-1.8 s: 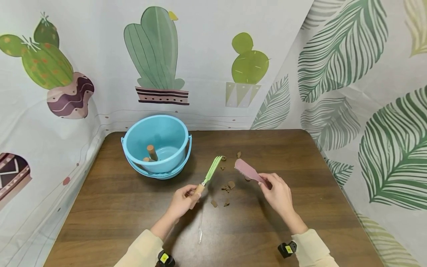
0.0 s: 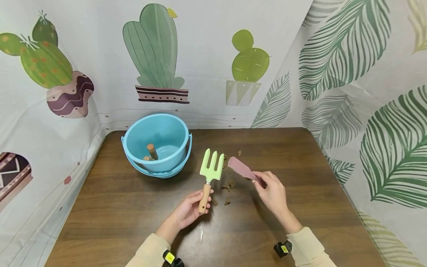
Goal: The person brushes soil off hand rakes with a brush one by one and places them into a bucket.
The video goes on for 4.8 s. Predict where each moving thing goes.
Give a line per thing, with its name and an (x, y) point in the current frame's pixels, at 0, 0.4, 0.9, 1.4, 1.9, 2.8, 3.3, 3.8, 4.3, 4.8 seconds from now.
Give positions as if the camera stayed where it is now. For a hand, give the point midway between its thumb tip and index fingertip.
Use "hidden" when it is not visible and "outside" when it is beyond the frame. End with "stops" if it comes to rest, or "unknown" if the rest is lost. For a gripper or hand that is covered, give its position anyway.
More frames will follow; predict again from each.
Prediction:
green hand rake with wooden handle: (209, 179) (207, 176) (205, 173) (203, 166) (203, 160) (181, 146) (166, 134) (158, 129) (155, 130) (157, 134)
pink brush: (244, 171) (244, 171) (245, 172) (246, 173) (246, 174) (248, 176) (248, 176) stops
left hand: (210, 193) (208, 191) (204, 188) (198, 179) (193, 170) (168, 149) (153, 139) (147, 132) (148, 130) (152, 136)
right hand: (255, 178) (256, 179) (257, 180) (257, 180) (258, 182) (259, 184) (260, 184) stops

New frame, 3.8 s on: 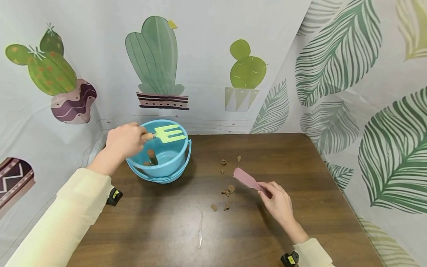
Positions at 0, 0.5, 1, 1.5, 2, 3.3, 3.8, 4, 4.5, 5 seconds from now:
green hand rake with wooden handle: (157, 134) (155, 135) (157, 138) (163, 144) (163, 148) hidden hidden hidden hidden hidden
pink brush: (250, 181) (250, 181) (250, 182) (250, 182) (249, 183) (253, 181) (256, 179) (258, 177) (264, 175) (272, 173)
left hand: (147, 137) (148, 135) (152, 141) (158, 144) (158, 147) (157, 143) (156, 143) (158, 144) (160, 149) (160, 151)
right hand: (261, 189) (261, 190) (261, 190) (261, 190) (260, 191) (264, 190) (267, 189) (270, 189) (275, 187) (281, 183)

